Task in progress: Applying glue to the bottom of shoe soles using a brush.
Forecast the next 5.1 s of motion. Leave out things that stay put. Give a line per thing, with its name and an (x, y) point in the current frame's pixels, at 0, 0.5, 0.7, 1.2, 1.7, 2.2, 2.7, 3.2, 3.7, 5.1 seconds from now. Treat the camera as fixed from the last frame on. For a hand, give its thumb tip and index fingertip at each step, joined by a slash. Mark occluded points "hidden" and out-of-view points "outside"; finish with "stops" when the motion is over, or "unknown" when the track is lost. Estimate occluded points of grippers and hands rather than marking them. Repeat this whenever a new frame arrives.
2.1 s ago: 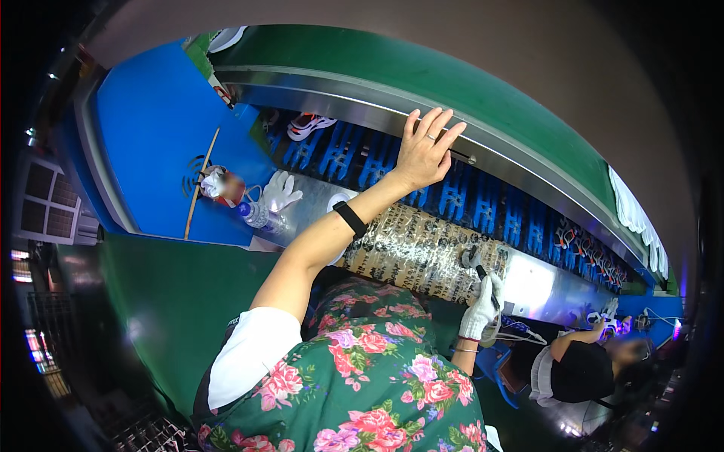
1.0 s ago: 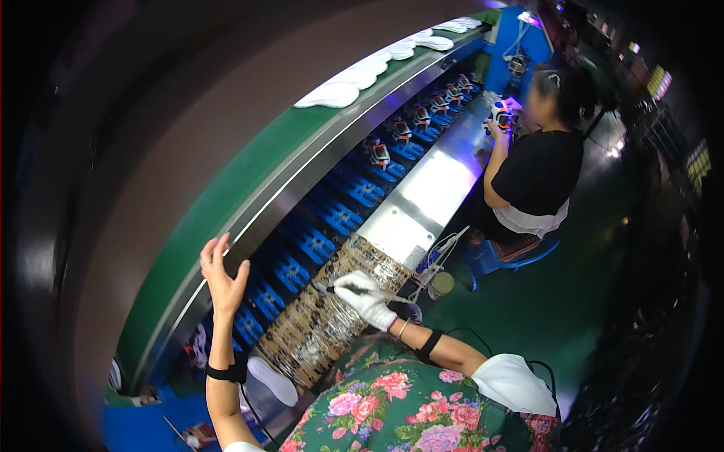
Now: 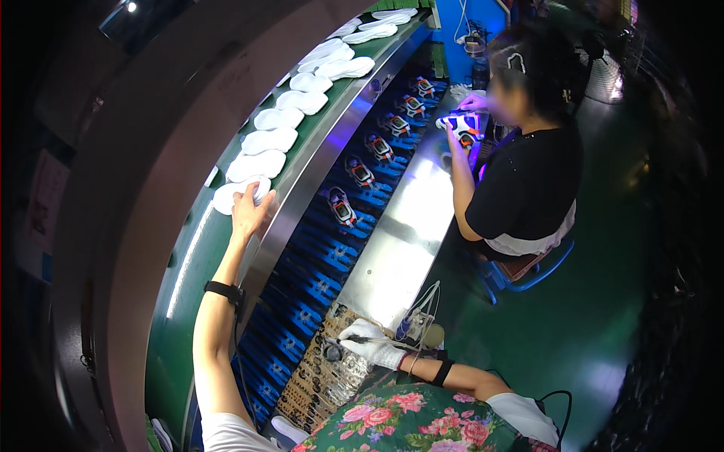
glue brush with black handle and tube: (353, 339) (352, 336) (348, 337) (346, 334) (346, 337) (351, 335) (351, 336) (350, 340) (351, 335) (323, 338)
white shoe sole: (241, 194) (241, 194) (241, 194) (241, 194) (241, 194) (241, 194) (238, 194) (246, 189) (246, 187) (298, 373)
left hand: (273, 195)/(254, 181) (277, 201)/(256, 183) (275, 200)/(254, 185) (274, 195)/(254, 183) (266, 193)/(254, 181) (264, 194)/(254, 182) (263, 196)/(253, 185) (272, 184)/(263, 174) (263, 193)/(256, 188) (276, 378)/(300, 363)
right hand: (344, 343)/(344, 339) (342, 341)/(342, 338) (339, 343)/(338, 340) (337, 340)/(336, 335) (337, 342)/(336, 338) (342, 340)/(342, 336) (342, 341)/(342, 338) (342, 345)/(342, 341) (342, 339)/(342, 335) (315, 350)/(312, 342)

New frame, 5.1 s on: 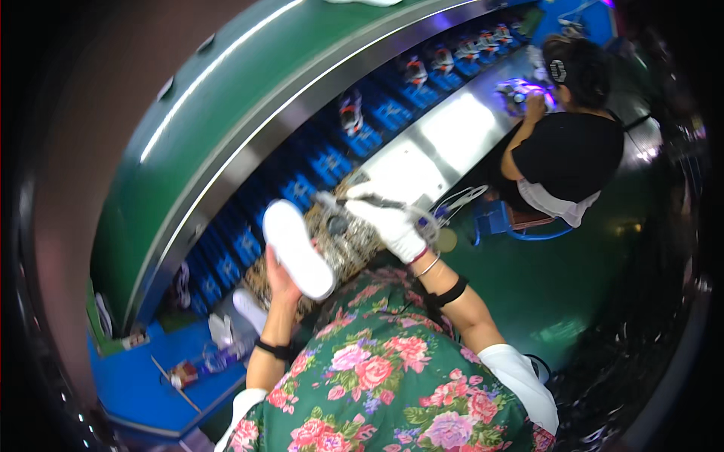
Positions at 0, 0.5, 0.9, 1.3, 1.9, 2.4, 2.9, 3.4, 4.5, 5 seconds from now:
glue brush with black handle and tube: (364, 201) (328, 227) (295, 219) (295, 218) (300, 236) (293, 281) (291, 271) (304, 287) (322, 248) (323, 231)
white shoe sole: (297, 249) (315, 242) (306, 244) (310, 246) (294, 247) (270, 238) (263, 226) (270, 225) (305, 240) (302, 225)
left hand: (262, 253)/(296, 238) (272, 243)/(319, 220) (267, 245)/(310, 216) (270, 242)/(316, 215) (252, 240)/(294, 214) (232, 238)/(287, 217) (221, 225)/(275, 206) (226, 206)/(287, 196) (285, 239)/(305, 225) (268, 228)/(314, 209)
right hand: (348, 215)/(346, 204) (321, 234)/(315, 217) (310, 240)/(295, 225) (314, 242)/(302, 228) (307, 253)/(296, 242) (304, 281)/(290, 276) (306, 288)/(294, 282) (311, 296)/(296, 286) (321, 254)/(314, 243) (326, 240)/(320, 227)

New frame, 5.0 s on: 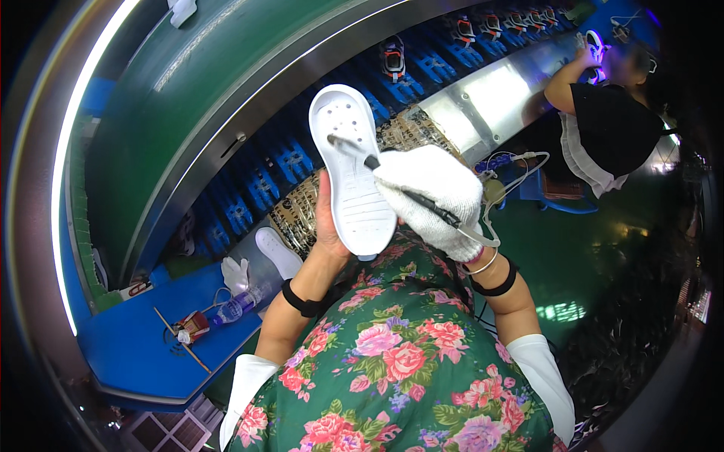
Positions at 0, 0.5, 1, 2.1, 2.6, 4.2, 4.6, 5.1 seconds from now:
glue brush with black handle and tube: (390, 179) (389, 172) (368, 196) (388, 220) (365, 222) (371, 210) (356, 243) (401, 197)
white shoe sole: (354, 169) (354, 172) (362, 133) (351, 163) (345, 170) (326, 188) (313, 194) (311, 234)
left hand: (310, 170)/(370, 152) (319, 179)/(362, 163) (310, 138)/(359, 119) (298, 135)/(372, 126) (300, 141)/(368, 132) (298, 183)/(342, 170) (292, 196)/(330, 180) (297, 240)/(305, 233)
right hand: (392, 190)/(387, 173) (385, 192)/(380, 172) (375, 211)/(371, 194) (384, 237)/(379, 225) (380, 252)/(369, 246) (368, 219)/(362, 208) (353, 254)/(346, 248) (398, 200)/(392, 193)

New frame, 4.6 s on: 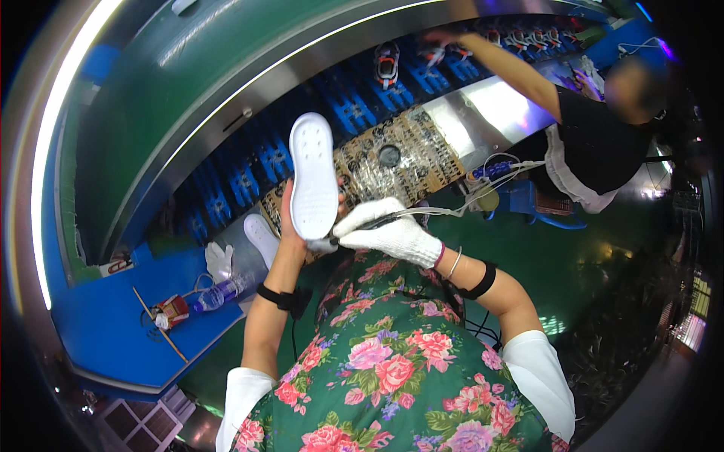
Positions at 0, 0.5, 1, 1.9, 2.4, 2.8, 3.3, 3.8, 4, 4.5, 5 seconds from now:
glue brush with black handle and tube: (353, 229) (398, 190) (465, 166) (506, 107) (494, 110) (469, 128) (425, 155) (423, 150) (431, 179) (416, 172) (436, 169)
white shoe sole: (313, 176) (299, 225) (352, 194) stops
white shoe sole: outside outside outside (404, 129) (450, 136) (429, 149) (396, 138) (367, 118) (364, 113) (384, 111) (403, 123)
left hand: (287, 180)/(327, 169) (284, 231)/(292, 225) (453, 2)/outside (389, 142)/(404, 128) (380, 118)/(453, 110) (366, 131)/(434, 118) (335, 123)/(403, 110) (307, 110)/(388, 103) (305, 105)/(383, 112) (327, 78)/(405, 90) (362, 79)/(420, 115)
right hand: (349, 240)/(341, 234) (395, 192)/(389, 186) (464, 168)/(460, 160) (514, 119)/(506, 103) (492, 124)/(493, 105) (468, 146)/(470, 126) (431, 172)/(421, 156) (436, 181)/(429, 164) (436, 194)/(434, 183) (431, 202)/(421, 187) (448, 186)/(441, 177)

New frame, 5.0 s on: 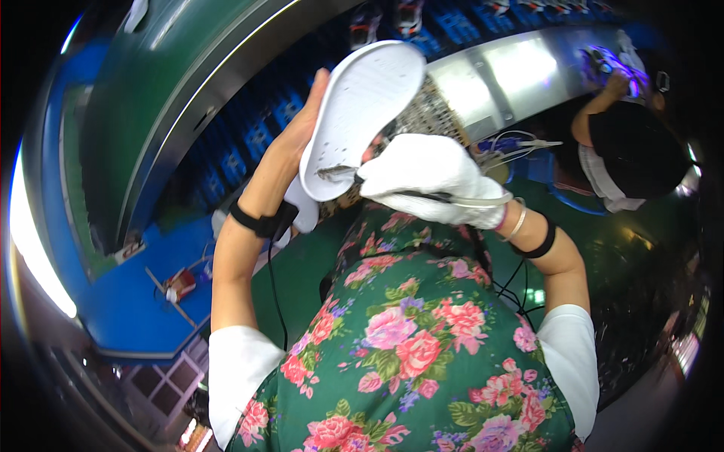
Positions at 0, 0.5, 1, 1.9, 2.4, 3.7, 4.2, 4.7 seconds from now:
glue brush with black handle and tube: (371, 181) (430, 128) (423, 140) (379, 148) (381, 132) (374, 173) (376, 213) (390, 172)
white shoe sole: (354, 116) (377, 127) (369, 116) (362, 112) (344, 96) (346, 101) (341, 92) (350, 84)
left hand: (310, 70)/(384, 99) (344, 106)/(375, 100) (324, 133)/(390, 107) (321, 120)/(387, 100) (300, 100)/(364, 69) (290, 86)/(374, 74) (282, 76)/(377, 63) (296, 84)/(375, 75)
right hand: (385, 198)/(375, 191) (419, 137)/(413, 120) (424, 160)/(424, 135) (393, 170)/(384, 149) (397, 166)/(390, 148) (399, 205)/(383, 199) (389, 223)/(378, 213) (397, 186)/(392, 168)

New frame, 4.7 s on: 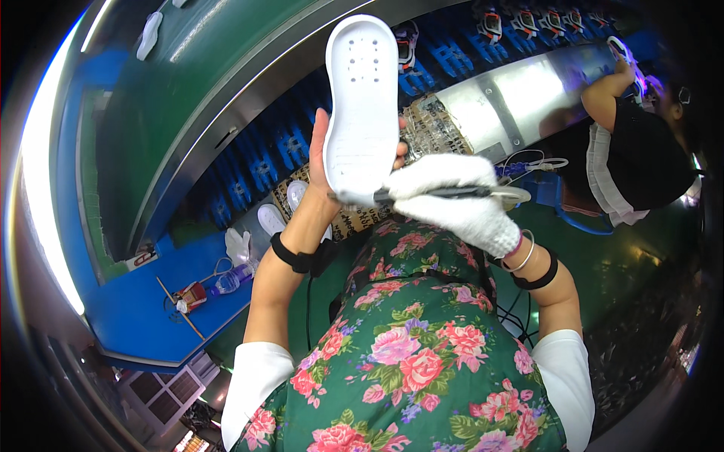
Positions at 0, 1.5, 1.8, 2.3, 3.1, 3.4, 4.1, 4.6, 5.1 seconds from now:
glue brush with black handle and tube: (398, 194) (433, 158) (486, 142) (515, 147) (454, 125) (435, 116) (392, 170) (388, 166) (397, 183)
white shoe sole: (362, 111) (335, 206) (341, 193) stops
white shoe sole: hidden outside outside outside (391, 151) (396, 146) (371, 150) (357, 140) (334, 127)
left hand: (313, 109)/(386, 101) (331, 211)/(324, 203) (376, 68)/(374, 40) outside (330, 147)/(408, 133) (326, 140)/(397, 107) (311, 146)/(373, 110) (293, 134)/(368, 108) (277, 127)/(357, 101)
right hand: (404, 207)/(400, 190) (437, 154)/(433, 147) (491, 142)/(489, 134) (517, 149)/(515, 139) (465, 141)/(451, 117) (441, 135)/(434, 106) (410, 176)/(397, 154) (409, 194)/(393, 179) (408, 213)/(397, 203)

